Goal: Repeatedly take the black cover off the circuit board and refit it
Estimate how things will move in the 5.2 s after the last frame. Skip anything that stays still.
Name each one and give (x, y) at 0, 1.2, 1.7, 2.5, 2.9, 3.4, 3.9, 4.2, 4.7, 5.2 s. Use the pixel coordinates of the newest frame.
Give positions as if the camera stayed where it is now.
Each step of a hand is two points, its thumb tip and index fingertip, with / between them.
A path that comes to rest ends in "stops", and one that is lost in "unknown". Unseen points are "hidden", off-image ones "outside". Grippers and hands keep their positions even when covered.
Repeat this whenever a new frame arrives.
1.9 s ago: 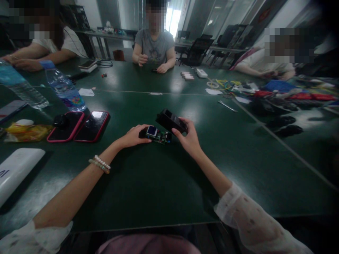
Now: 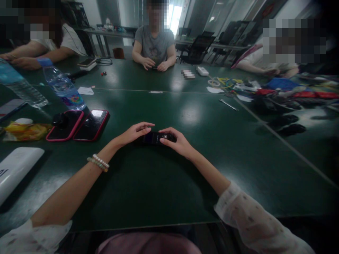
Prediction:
black plastic cover: (158, 138) (159, 132) (167, 124) (173, 124) (174, 124) (174, 124) (173, 122) (167, 122) (160, 132) (159, 135)
left hand: (152, 129)/(155, 126) (153, 142)/(153, 123) (151, 141)/(151, 124) (150, 138)/(152, 125) (150, 139)/(152, 126) (151, 138)/(152, 125) (150, 138)/(152, 126) (150, 138)/(151, 125) (152, 140)/(150, 123) (149, 128)/(153, 125)
right hand: (161, 140)/(160, 133) (164, 131)/(164, 127) (167, 129)/(172, 121) (181, 123)/(181, 119) (178, 124)/(180, 120) (173, 128)/(180, 119) (175, 128)/(181, 119) (170, 130)/(176, 117) (164, 139)/(166, 126) (162, 142)/(163, 130)

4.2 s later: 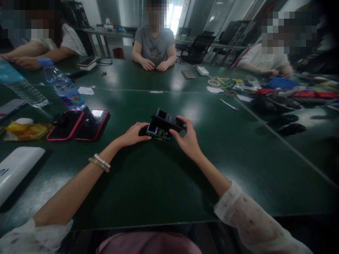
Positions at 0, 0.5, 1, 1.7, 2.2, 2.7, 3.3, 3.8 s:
black plastic cover: (168, 122) (161, 132) (160, 135) (160, 136) (159, 136) (159, 137) (159, 137) (158, 133)
left hand: (151, 138)/(151, 125) (152, 140)/(150, 123) (150, 128)/(154, 125) (151, 129)/(154, 127) (153, 131)/(154, 128) (151, 131)/(154, 128) (152, 131)/(155, 127) (149, 124)/(153, 123)
right hand: (171, 130)/(177, 117) (164, 139)/(167, 125) (163, 142)/(164, 130) (163, 137)/(162, 131) (163, 138)/(162, 131) (163, 140)/(162, 132) (163, 140)/(162, 132) (163, 134)/(162, 130)

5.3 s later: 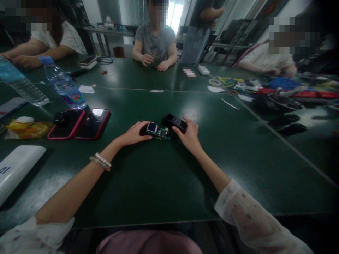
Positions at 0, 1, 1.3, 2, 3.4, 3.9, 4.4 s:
black plastic cover: (175, 123) (175, 124) (177, 121) (165, 127) (158, 135) stops
left hand: (151, 138)/(154, 123) (137, 113)/(141, 111) (137, 114)/(141, 112) (146, 121)/(150, 119) (153, 133)/(155, 128) stops
right hand: (174, 127)/(182, 117) (175, 130)/(180, 120) (175, 126)/(182, 118) (166, 136)/(169, 123) (163, 136)/(164, 126) (165, 133)/(162, 129) (165, 133)/(164, 131)

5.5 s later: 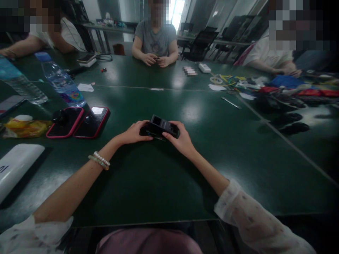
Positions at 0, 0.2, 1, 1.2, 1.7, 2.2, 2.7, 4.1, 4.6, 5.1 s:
black plastic cover: (163, 128) (175, 118) (174, 123) (174, 122) (163, 127) (159, 134) (158, 134) (159, 130) stops
left hand: (153, 139)/(152, 123) (153, 138)/(154, 122) (152, 137)/(155, 123) (152, 137)/(154, 123) (153, 138)/(152, 124) (153, 129)/(155, 125) (153, 135)/(155, 125) (153, 133)/(155, 125) (154, 139)/(155, 126) (152, 140)/(153, 125)
right hand: (163, 133)/(168, 124) (175, 125)/(181, 116) (173, 128)/(179, 117) (175, 127)/(180, 117) (164, 136)/(168, 121) (161, 143)/(162, 129) (163, 136)/(162, 129) (165, 131)/(165, 126) (163, 136)/(165, 124) (162, 138)/(165, 126)

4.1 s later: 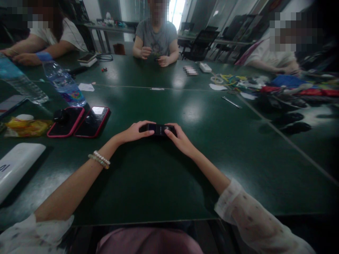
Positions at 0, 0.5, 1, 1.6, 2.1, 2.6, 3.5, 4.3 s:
black plastic cover: (159, 130) (160, 130) (161, 130) (177, 120) (175, 122) (176, 120) (160, 133) (158, 134)
left hand: (153, 132)/(155, 124) (154, 138)/(155, 125) (153, 139)/(153, 125) (152, 137)/(155, 124) (153, 136)/(156, 124) (142, 114)/(154, 121) (150, 123)/(155, 124) (153, 127)/(155, 125)
right hand: (166, 131)/(165, 126) (163, 135)/(165, 124) (162, 137)/(165, 125) (177, 125)/(183, 117) (174, 127)/(180, 118) (175, 127)/(182, 118) (162, 141)/(163, 128) (163, 135)/(162, 129)

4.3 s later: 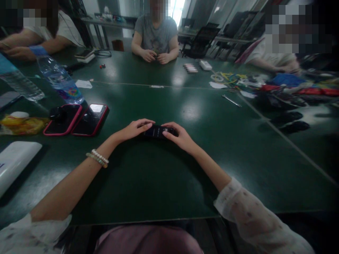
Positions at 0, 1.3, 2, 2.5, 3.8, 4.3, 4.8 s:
black plastic cover: (158, 132) (159, 130) (162, 128) (179, 117) (166, 124) (159, 132) (158, 133)
left hand: (152, 125)/(155, 123) (152, 124)/(155, 124) (151, 124)/(153, 122) (152, 129)/(153, 122) (152, 136)/(152, 124) (151, 125)/(154, 119) (152, 128)/(155, 122)
right hand: (163, 134)/(162, 127) (164, 131)/(163, 128) (161, 135)/(165, 124) (177, 122)/(185, 114) (166, 131)/(170, 117) (161, 140)/(161, 127) (162, 134)/(162, 125)

